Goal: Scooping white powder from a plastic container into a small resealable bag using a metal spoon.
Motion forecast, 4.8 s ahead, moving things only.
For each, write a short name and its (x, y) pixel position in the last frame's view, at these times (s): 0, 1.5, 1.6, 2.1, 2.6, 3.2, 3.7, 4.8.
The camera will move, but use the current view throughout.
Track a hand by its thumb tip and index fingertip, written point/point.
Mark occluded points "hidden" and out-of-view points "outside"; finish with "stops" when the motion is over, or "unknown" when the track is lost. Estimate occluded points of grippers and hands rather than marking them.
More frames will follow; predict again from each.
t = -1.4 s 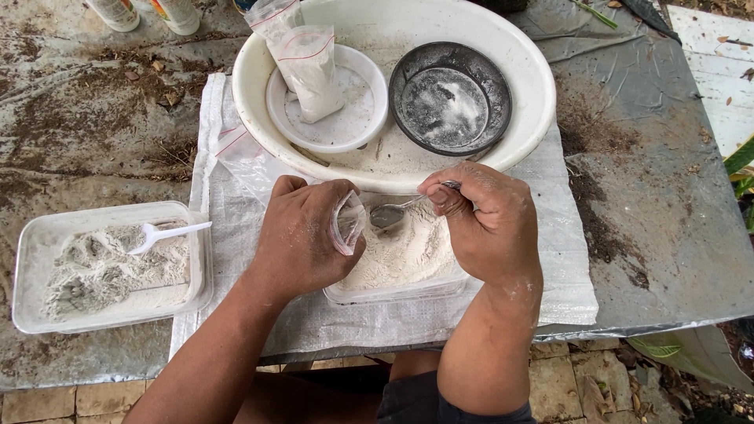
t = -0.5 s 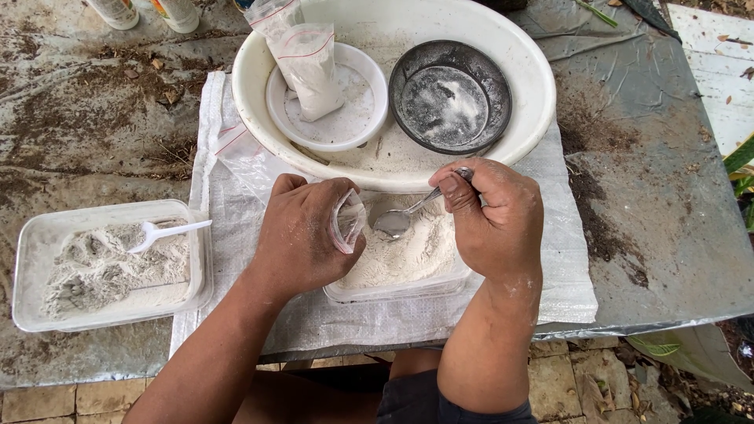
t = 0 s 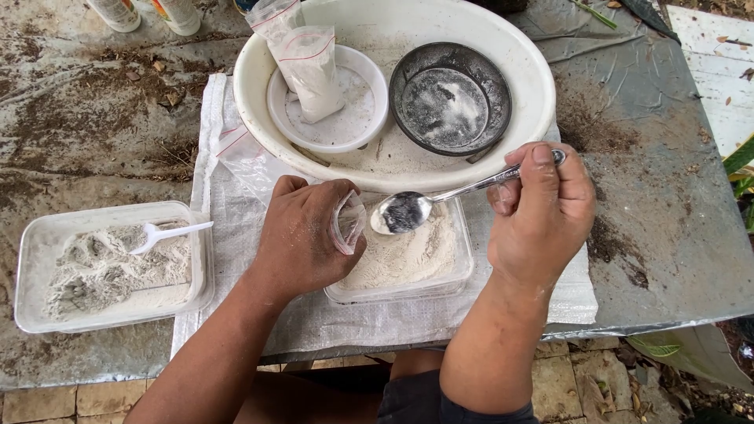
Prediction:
small clear resealable bag: (348, 224) (260, 184) (260, 190) (262, 185) (334, 209) (346, 216) stops
metal spoon: (462, 190) (450, 186) (447, 187) (429, 195) (417, 202) (417, 208) (427, 202) (454, 190)
left hand: (359, 233)/(355, 196) (299, 179)/(278, 157) (302, 178)/(275, 153) (311, 182)/(282, 154) (348, 219)/(342, 181) (354, 224)/(349, 188) (356, 229)/(353, 194) (356, 229)/(353, 194)
right hand: (542, 151)/(515, 165) (513, 185)/(492, 184) (505, 183)/(482, 186) (465, 174)/(452, 187) (434, 182)/(428, 192) (433, 176)/(427, 190) (456, 162)/(444, 177) (508, 167)/(484, 176)

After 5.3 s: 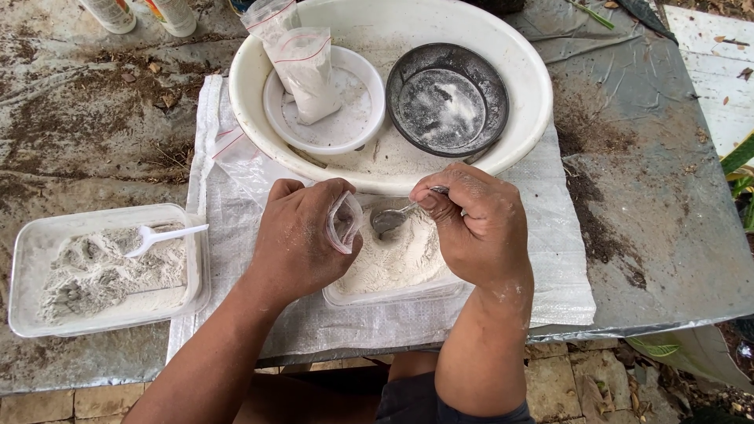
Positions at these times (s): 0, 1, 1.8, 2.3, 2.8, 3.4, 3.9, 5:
metal spoon: (408, 208) (432, 189) (441, 197) (427, 210) (421, 208) (418, 208) (451, 193) (422, 215)
right hand: (419, 184)/(411, 194) (499, 159)/(469, 169) (491, 171)/(469, 185) (456, 187)/(444, 196) (441, 180)/(432, 193) (443, 172)/(432, 184) (518, 155)/(493, 166) (573, 350)/(577, 356)

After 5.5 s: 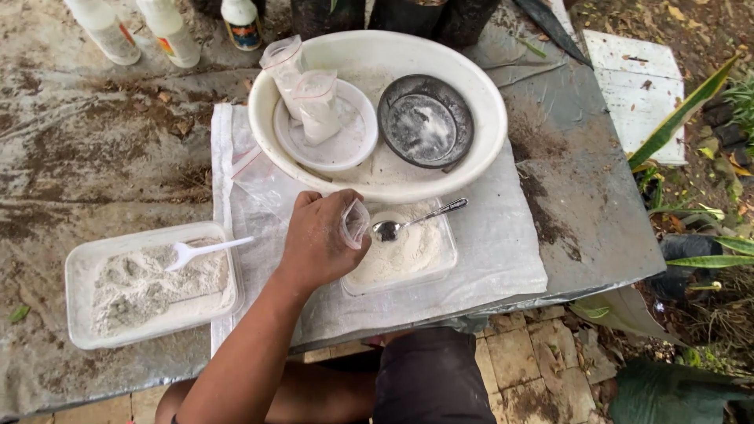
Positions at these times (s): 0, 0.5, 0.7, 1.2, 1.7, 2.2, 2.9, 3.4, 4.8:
small clear resealable bag: (355, 224) (351, 221) (351, 222) (347, 224) (338, 217) (341, 218) (317, 202) (331, 211) (352, 226)
metal spoon: (419, 218) (419, 218) (419, 218) (419, 218) (412, 215) (408, 212) (397, 223) (402, 220) (446, 199)
left hand: (362, 234)/(356, 197) (360, 235)/(355, 199) (361, 233)/(354, 196) (357, 233)/(351, 200) (352, 226)/(340, 193) (354, 227)/(345, 196) (338, 205)/(333, 181) (348, 217)/(345, 188) (362, 233)/(357, 207)

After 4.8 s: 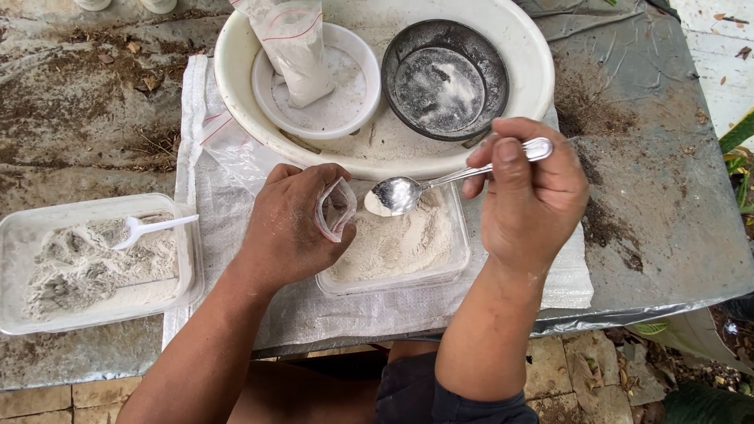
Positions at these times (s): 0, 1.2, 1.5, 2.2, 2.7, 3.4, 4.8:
metal spoon: (455, 177) (411, 194) (413, 192) (394, 193) (418, 194) (415, 196) (418, 191)
right hand: (505, 146)/(498, 128) (428, 172)/(422, 164) (428, 167)/(423, 157) (429, 197)/(419, 188) (431, 172)/(427, 167) (424, 168)/(418, 164) (433, 171)/(430, 166)

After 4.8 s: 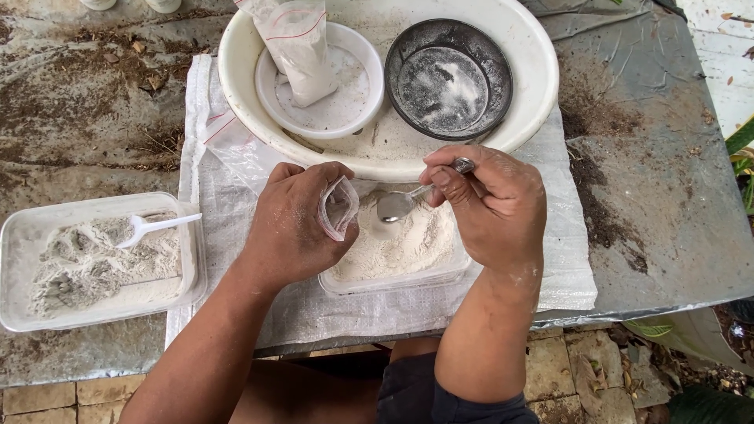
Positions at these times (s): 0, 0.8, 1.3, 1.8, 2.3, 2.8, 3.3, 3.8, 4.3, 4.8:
small clear resealable bag: (338, 208) (337, 209) (338, 209) (337, 210) (309, 191) (338, 210) (338, 216) (339, 209) stops
metal spoon: (419, 191) (429, 192) (453, 178) (407, 186) (416, 197) (416, 193) (443, 176) (404, 190) (416, 193) (456, 177)
left hand: (351, 220)/(346, 181) (350, 221)/(347, 181) (350, 222)/(345, 182) (348, 224)/(345, 179) (336, 201)/(329, 165) (348, 227)/(348, 179) stops
right hand: (435, 170)/(431, 165) (444, 164)/(440, 153) (494, 140)/(490, 124) (452, 195)/(446, 182) (428, 175)/(423, 166) (427, 166)/(420, 156) (495, 153)/(490, 141) (430, 183)/(424, 174) (426, 174)/(420, 166) (501, 142)/(495, 130)

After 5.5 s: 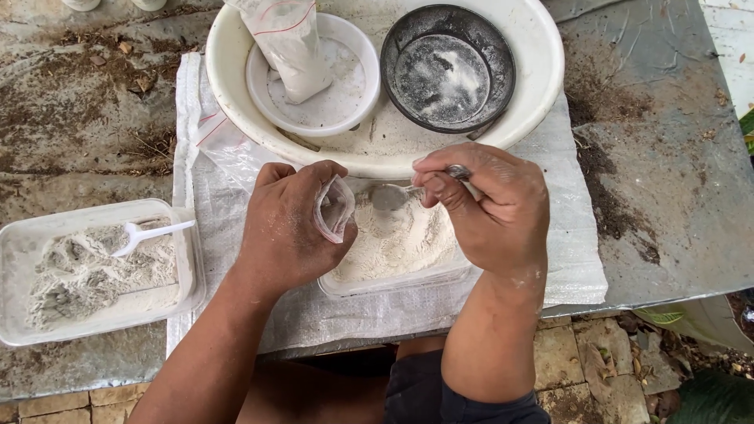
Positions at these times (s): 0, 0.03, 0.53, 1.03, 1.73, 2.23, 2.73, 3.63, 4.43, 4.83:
small clear resealable bag: (335, 208) (333, 208) (331, 209) (332, 209) (332, 212) (334, 209) (334, 212) (308, 196) (330, 207) (333, 209)
metal spoon: (413, 188) (416, 189) (429, 191) (417, 194) (440, 174) (413, 190) (413, 193) (451, 172) (419, 194) (447, 172)
left hand: (348, 226)/(341, 177) (347, 226)/(341, 177) (344, 224)/(339, 177) (343, 223)/(339, 176) (342, 226)/(340, 177) (346, 226)/(341, 177) (346, 226)/(340, 177) (328, 207)/(323, 168) (343, 215)/(339, 170) (346, 219)/(341, 174)
right hand: (429, 175)/(421, 164) (432, 176)/(425, 167) (436, 176)/(428, 168) (426, 170)/(418, 167) (484, 152)/(478, 134) (429, 173)/(422, 163) (428, 161)/(419, 158) (499, 157)/(491, 146) (425, 166)/(418, 163) (492, 130)/(485, 119)

